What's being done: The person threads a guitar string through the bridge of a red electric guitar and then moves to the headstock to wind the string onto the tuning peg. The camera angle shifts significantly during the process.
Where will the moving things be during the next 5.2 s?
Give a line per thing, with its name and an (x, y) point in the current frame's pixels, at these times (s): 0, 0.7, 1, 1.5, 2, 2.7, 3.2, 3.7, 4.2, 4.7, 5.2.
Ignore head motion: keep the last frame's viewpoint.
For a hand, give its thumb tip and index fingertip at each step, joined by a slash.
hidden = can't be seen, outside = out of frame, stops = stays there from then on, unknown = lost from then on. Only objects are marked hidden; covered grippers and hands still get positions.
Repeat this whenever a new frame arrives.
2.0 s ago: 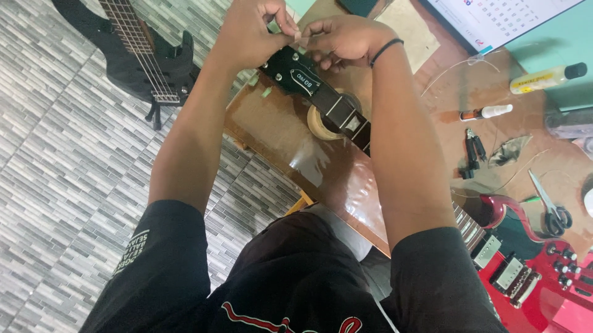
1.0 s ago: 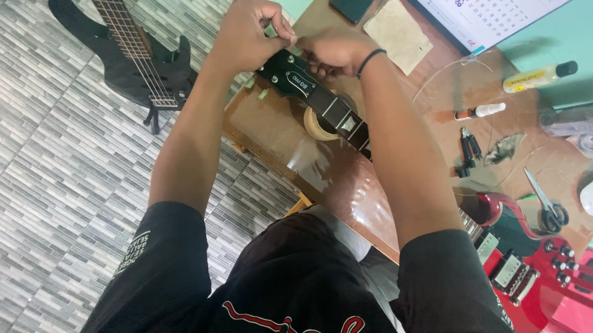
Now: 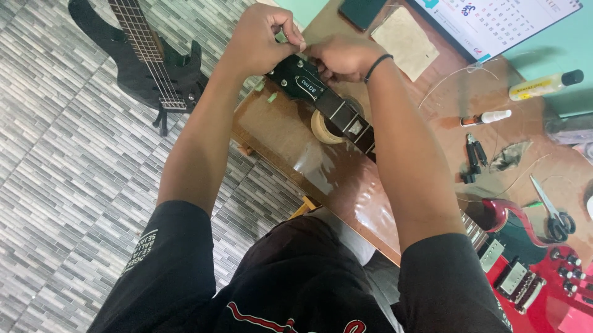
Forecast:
right hand: (307, 51)/(317, 61) (309, 53)/(322, 67) (309, 53)/(319, 60) (312, 54)/(326, 58) (306, 49)/(324, 65) (314, 55)/(322, 67) (311, 59)/(306, 57) (307, 49)/(312, 68) (317, 53)/(321, 71) (311, 54)/(309, 61) (325, 53)/(312, 61)

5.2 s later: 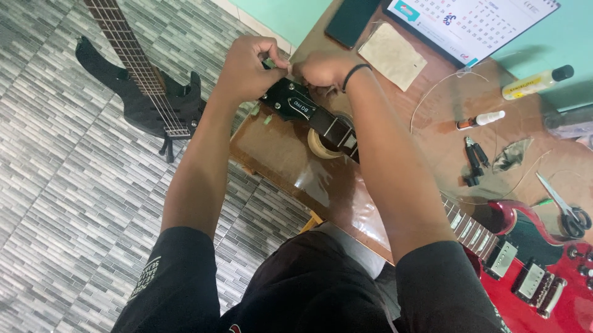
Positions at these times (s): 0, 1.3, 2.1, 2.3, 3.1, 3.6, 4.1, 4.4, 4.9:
thin metal guitar string: (293, 77) (293, 77) (292, 76) (292, 76) (295, 80) (380, 152) (405, 171) (467, 214) (536, 259)
left hand: (288, 66)/(276, 73) (290, 67)/(271, 75) (287, 67)/(272, 74) (288, 66)/(274, 74) (293, 61)/(281, 70) (321, 84)/(319, 90) (370, 133)/(368, 128) (456, 211)/(452, 199) (545, 289)/(555, 278)
right hand: (315, 74)/(303, 82) (293, 72)/(309, 85) (315, 78)/(304, 86) (311, 76)/(307, 88) (321, 129)/(326, 107) (351, 174)/(367, 142) (427, 225)/(454, 202) (481, 251)/(498, 231) (584, 309)/(592, 298)

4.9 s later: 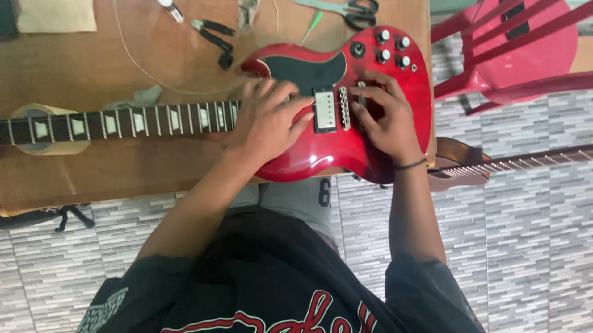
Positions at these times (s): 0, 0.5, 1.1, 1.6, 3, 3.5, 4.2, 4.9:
thin metal guitar string: (278, 97) (343, 96) (344, 94) (294, 109) (47, 117) stops
left hand: (310, 115)/(310, 99) (336, 107)/(333, 104) (338, 109)/(330, 102) (289, 115)/(288, 110) (109, 139)/(47, 114) stops
right hand: (355, 104)/(352, 91) (350, 103)/(351, 96) (354, 103)/(352, 99) (311, 107)/(308, 97) outside outside outside outside

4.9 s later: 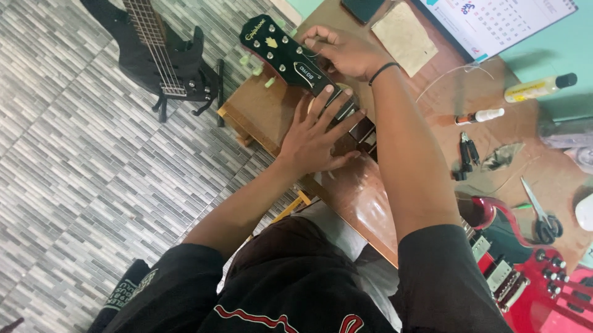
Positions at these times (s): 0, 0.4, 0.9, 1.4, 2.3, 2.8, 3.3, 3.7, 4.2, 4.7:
thin metal guitar string: (356, 105) (356, 105) (356, 105) (356, 105) (356, 105) (356, 105) (506, 265) (515, 275) (511, 272) (509, 270)
left hand: (363, 152)/(364, 110) (362, 155)/(361, 110) (361, 154)/(360, 109) (362, 152)/(361, 110) (359, 155)/(363, 112) (425, 196)/(412, 163) (507, 283)/(516, 271) (515, 288)/(518, 285) (511, 287)/(509, 274) (513, 276)/(512, 276)
right hand: (308, 42)/(307, 50) (332, 46)/(305, 43) (316, 38)/(310, 52) (303, 32)/(311, 32) (340, 49)/(339, 62) (546, 292)/(548, 290) (538, 305)/(546, 295) (528, 300)/(531, 296) (529, 301)/(531, 294) (532, 296)/(535, 292)

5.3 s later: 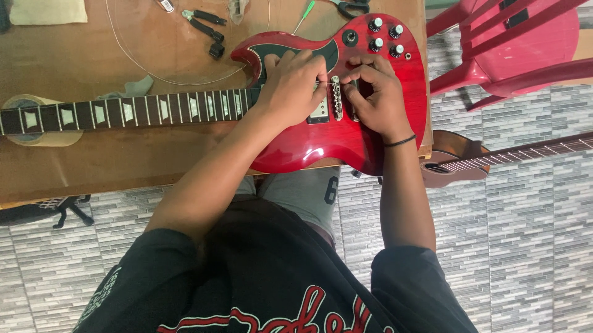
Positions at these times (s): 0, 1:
right hand: (347, 85)/(344, 80) (335, 102)/(331, 85)

